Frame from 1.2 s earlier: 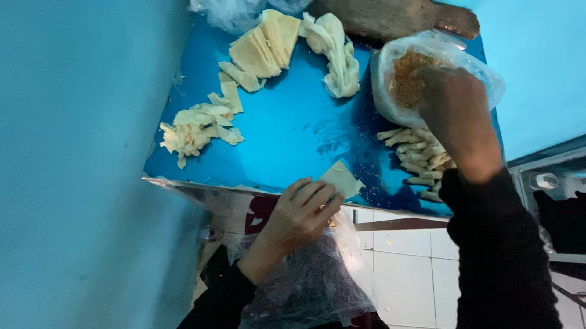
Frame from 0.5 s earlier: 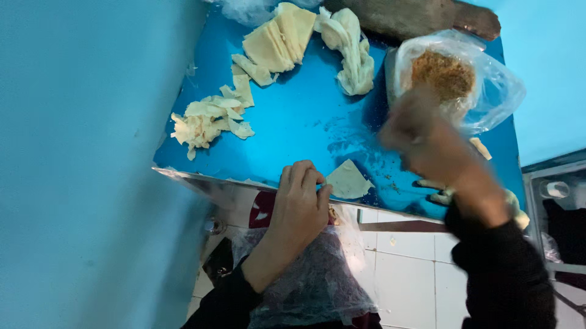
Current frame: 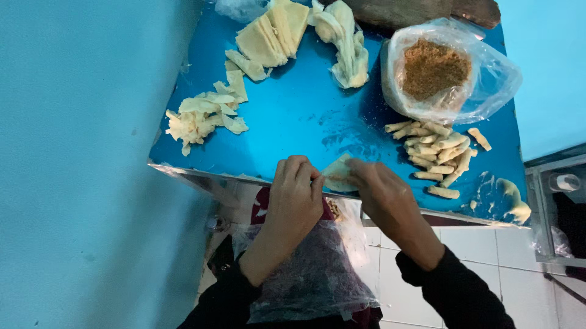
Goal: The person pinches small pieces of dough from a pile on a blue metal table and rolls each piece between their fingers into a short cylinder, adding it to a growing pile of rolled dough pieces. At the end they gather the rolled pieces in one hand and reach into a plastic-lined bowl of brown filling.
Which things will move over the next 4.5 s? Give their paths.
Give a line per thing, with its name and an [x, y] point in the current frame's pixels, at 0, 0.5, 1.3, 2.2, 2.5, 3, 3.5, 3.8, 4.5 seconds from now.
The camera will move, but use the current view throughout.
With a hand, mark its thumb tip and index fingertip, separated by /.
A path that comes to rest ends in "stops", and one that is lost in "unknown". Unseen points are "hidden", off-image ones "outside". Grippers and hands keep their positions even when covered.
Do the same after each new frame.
small pale dough wrapper: [340, 175] [346, 173] [349, 172] [348, 173] [349, 173] [346, 173] [345, 170] [347, 165] [348, 159]
left hand: [322, 176]/[314, 176] [327, 181]/[327, 174] [331, 191]/[341, 177] [330, 183]/[339, 176] [333, 183]/[336, 177] [338, 182]/[338, 174] [333, 175]/[337, 168] [330, 184]/[335, 177] [328, 167]/[330, 162]
right hand: [356, 181]/[354, 164] [376, 181]/[368, 150] [377, 181]/[370, 141] [364, 180]/[367, 149] [365, 179]/[361, 148] [359, 181]/[357, 142] [352, 172]/[354, 130] [353, 181]/[356, 150] [359, 169]/[359, 138]

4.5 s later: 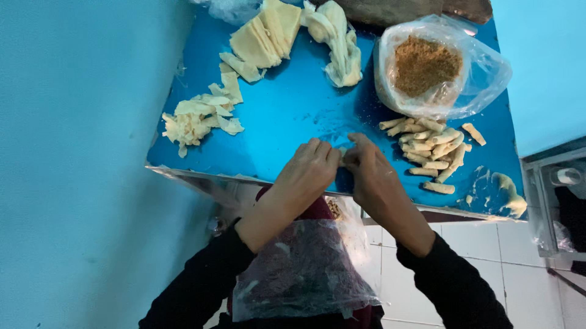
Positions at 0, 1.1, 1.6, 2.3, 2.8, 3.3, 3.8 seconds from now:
small pale dough wrapper: [343, 156] [387, 147] [405, 166] hidden hidden hidden hidden
bunch of rolled dough sticks: [430, 146] [430, 146] [430, 146] [428, 146] [415, 127] [355, 128] [340, 123]
left hand: [324, 165]/[326, 161] [342, 170]/[332, 133] [397, 169]/[387, 128] [418, 165]/[412, 114] [416, 128]/[410, 105] [328, 112]/[360, 98] [311, 116]/[335, 92]
right hand: [354, 166]/[354, 135] [387, 153]/[394, 140] [471, 152]/[456, 140] [445, 124]/[447, 112] [435, 107]/[421, 109] [345, 120]/[342, 105] [342, 122]/[340, 96]

